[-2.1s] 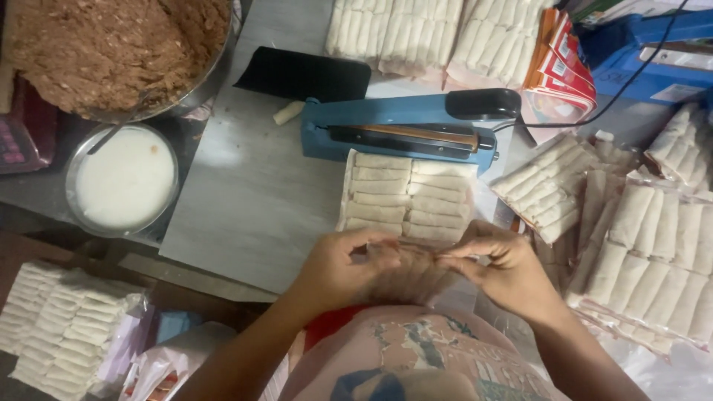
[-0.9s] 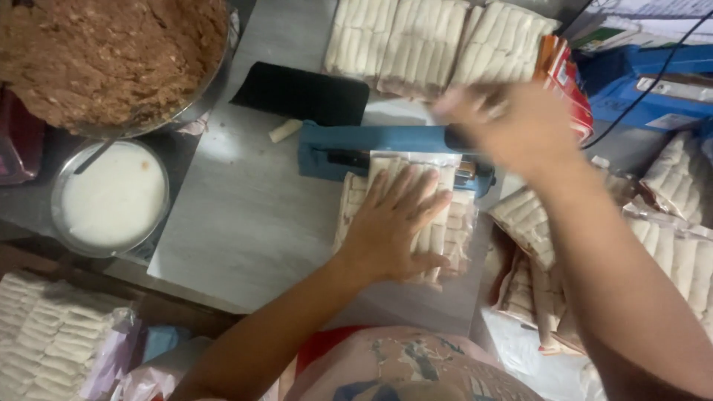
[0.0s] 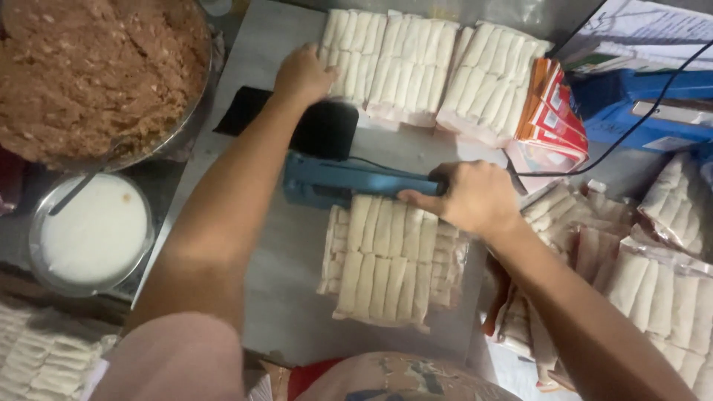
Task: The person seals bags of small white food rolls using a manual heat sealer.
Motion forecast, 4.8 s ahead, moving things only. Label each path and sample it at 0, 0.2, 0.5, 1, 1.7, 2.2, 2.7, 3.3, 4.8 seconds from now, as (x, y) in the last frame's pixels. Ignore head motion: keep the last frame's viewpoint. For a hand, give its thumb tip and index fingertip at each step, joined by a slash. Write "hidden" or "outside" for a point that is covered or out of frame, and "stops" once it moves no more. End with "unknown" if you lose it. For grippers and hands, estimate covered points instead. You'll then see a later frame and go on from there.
blue heat sealer: (377, 184) (389, 179) (390, 178) (400, 171) stops
clear bag of white rolls: (387, 262) (387, 262) (387, 262) (401, 248) (258, 246) stops
clear bag of white rolls: (351, 56) (354, 52) (324, 25) (230, 298) (338, 369) (443, 305) (429, 316) (423, 314) (418, 290)
black smartphone: (306, 126) (306, 126) (280, 117) (226, 167) stops
left hand: (340, 72)/(318, 52) (350, 85)/(318, 67) (308, 4)/outside (184, 305)/(170, 290) (312, 396)/(340, 364) (405, 311)/(430, 280) (414, 334)/(422, 300) (402, 314)/(401, 308) (396, 262)/(400, 255)
right hand: (401, 193)/(452, 203) (406, 189)/(451, 201) (426, 171)/(438, 174) (452, 215)/(452, 215) (342, 392)/(318, 299) (452, 312)/(460, 286) (487, 319)/(428, 321) (492, 309)/(411, 307) (449, 270)/(451, 269)

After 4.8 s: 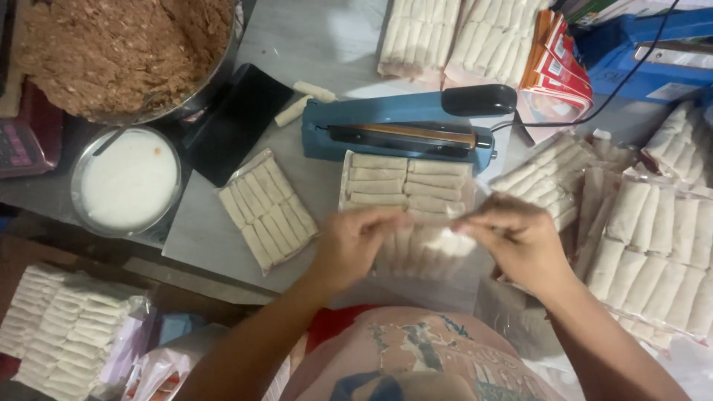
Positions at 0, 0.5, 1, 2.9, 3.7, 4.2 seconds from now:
clear bag of white rolls: (421, 245) (396, 200) (401, 198) (400, 205) (393, 204) (279, 210)
clear bag of white rolls: (418, 32) (418, 32) (418, 32) hidden (333, 266) (366, 309)
left hand: (400, 222)/(404, 216) (378, 155)/(372, 139) (443, 230)/(443, 168) unknown
right hand: (452, 227)/(454, 226) (420, 137)/(435, 145) (496, 80)/(496, 85) (441, 117)/(438, 120) (405, 188)/(432, 181) (336, 258)/(317, 222)

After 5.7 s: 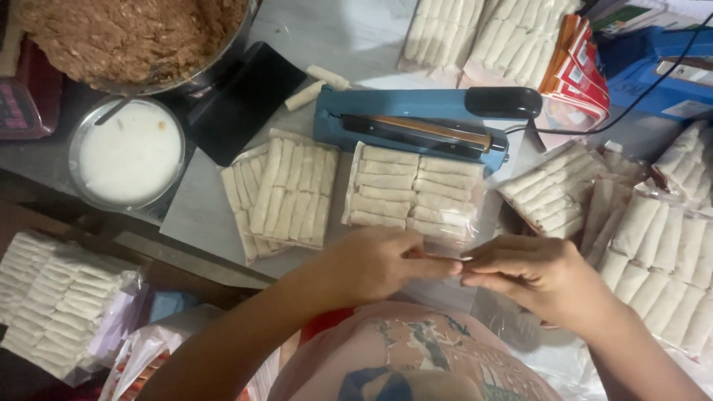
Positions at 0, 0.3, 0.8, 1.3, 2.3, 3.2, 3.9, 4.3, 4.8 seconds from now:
blue heat sealer: (414, 120) (414, 120) (414, 120) (414, 120) (402, 110) (431, 103) (451, 99) (429, 91) (429, 91)
clear bag of white rolls: (446, 265) (452, 257) (416, 207) (424, 186) (422, 191) (424, 199) (424, 199) (423, 196) (342, 192)
clear bag of white rolls: (440, 31) (440, 31) (440, 31) (440, 31) (440, 31) (445, 38) (312, 63) (345, 260) (378, 300)
left hand: (419, 270)/(458, 266) (433, 263)/(454, 237) (404, 157)/(405, 154) (431, 179)/(428, 148) (452, 215)/(454, 155) (450, 49)/(403, 16) (268, 41)/outside (344, 274)/(342, 249) (375, 310)/(376, 303)
right hand: (468, 290)/(461, 270) (455, 273)/(465, 246) (445, 165)/(449, 169) (438, 122)/(453, 126) (426, 117)/(477, 133) (431, 130)/(469, 146) (474, 114)/(471, 111) (468, 166)/(475, 173) (361, 172)/(365, 153)

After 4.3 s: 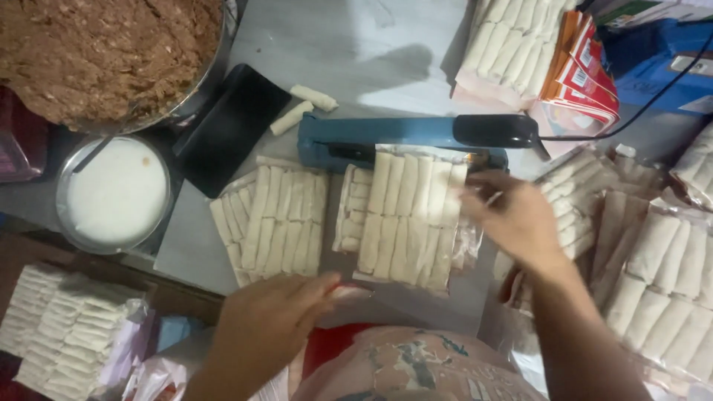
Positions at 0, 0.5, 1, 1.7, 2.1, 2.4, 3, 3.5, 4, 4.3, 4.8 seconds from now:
blue heat sealer: (407, 138) (407, 138) (407, 138) (407, 138) (407, 138) (407, 138) (407, 138) (372, 140) (373, 140) (387, 139) (408, 132)
clear bag of white rolls: (412, 219) (324, 227) (273, 219) (273, 219) (273, 219) (273, 219) (273, 219) (273, 219) (273, 219) (273, 219) hidden
clear bag of white rolls: (334, 293) (367, 337) (408, 275) (402, 268) (404, 276) (408, 230) (406, 217) (398, 217) (395, 214) (271, 204) (271, 204)
left hand: (331, 311)/(330, 283) (364, 351)/(365, 343) (402, 282)/(415, 255) (388, 278)/(380, 276) (397, 254)/(400, 241) (391, 162)/(392, 165) (450, 254)/(451, 182) (451, 246)/(444, 177) (439, 234)/(435, 182) (463, 75)/(457, 60) (485, 39)/(473, 34)
right hand: (459, 185)/(468, 190) (344, 201)/(350, 178) (433, 290)/(423, 269) (432, 289)/(388, 273) (431, 262)/(433, 257) (430, 165)/(438, 173) (458, 123)/(478, 115) (397, 134)/(474, 158) (403, 149)/(451, 173) (406, 153)/(440, 162) (414, 143)/(455, 157)

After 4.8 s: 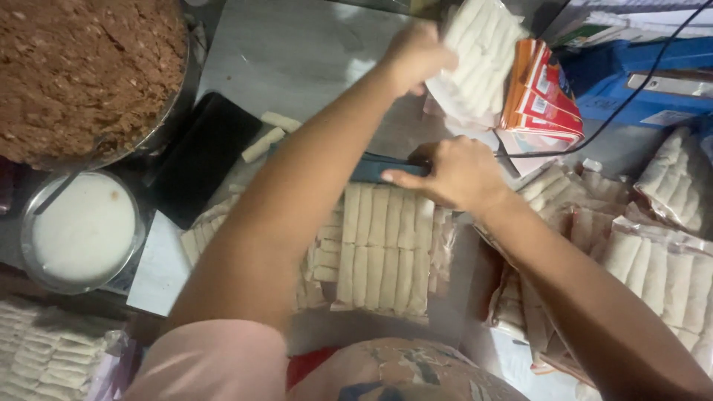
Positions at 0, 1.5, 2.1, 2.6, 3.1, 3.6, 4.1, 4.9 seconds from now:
blue heat sealer: (373, 168) (341, 165) stops
clear bag of white rolls: (477, 65) (352, 355) (386, 289) (375, 287) (382, 270) (377, 226) (376, 231) (369, 246)
left hand: (452, 65)/(440, 59) (350, 372)/(373, 346) (357, 315)/(362, 288) (352, 295)/(346, 290) (365, 239)/(372, 234) (368, 208)/(360, 180) (415, 259)/(406, 193) (395, 220)/(396, 187)
right hand: (383, 174)/(425, 184) (306, 276)/(304, 215) (423, 307)/(389, 301) (411, 298)/(362, 277) (408, 249)/(407, 243) (391, 162)/(416, 170) (449, 72)/(452, 104) (384, 182)/(408, 166)

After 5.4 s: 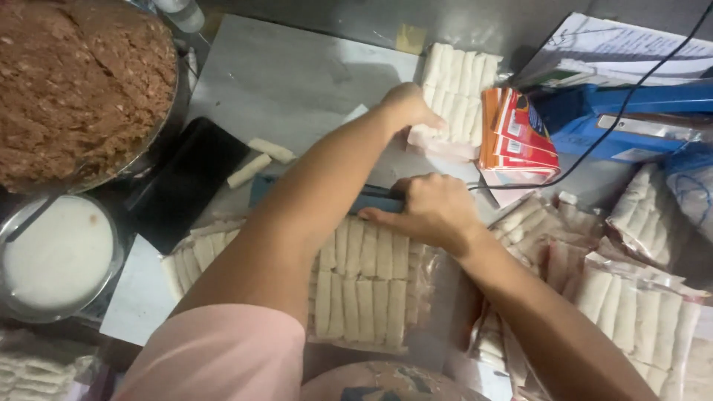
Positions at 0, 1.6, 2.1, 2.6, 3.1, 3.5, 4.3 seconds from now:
blue heat sealer: (370, 202) (351, 199) (351, 199) (351, 199) (351, 199) (351, 199) (340, 199)
clear bag of white rolls: (361, 281) (617, 225) (570, 212) stops
clear bag of white rolls: (455, 100) (334, 388) (374, 335) (367, 275) (362, 268) (360, 271) (355, 280)
left hand: (444, 131)/(423, 110) (322, 371)/(328, 354) (372, 334)/(367, 296) (347, 206)/(348, 204) (404, 300)/(398, 229) (401, 298)/(395, 227) (395, 287)/(397, 235)
right hand: (361, 212)/(410, 213) (682, 252)/(673, 256) (408, 330)/(408, 315) (392, 215)/(403, 221) (384, 200)/(410, 190) (420, 125)/(423, 146) (376, 216)/(403, 199)

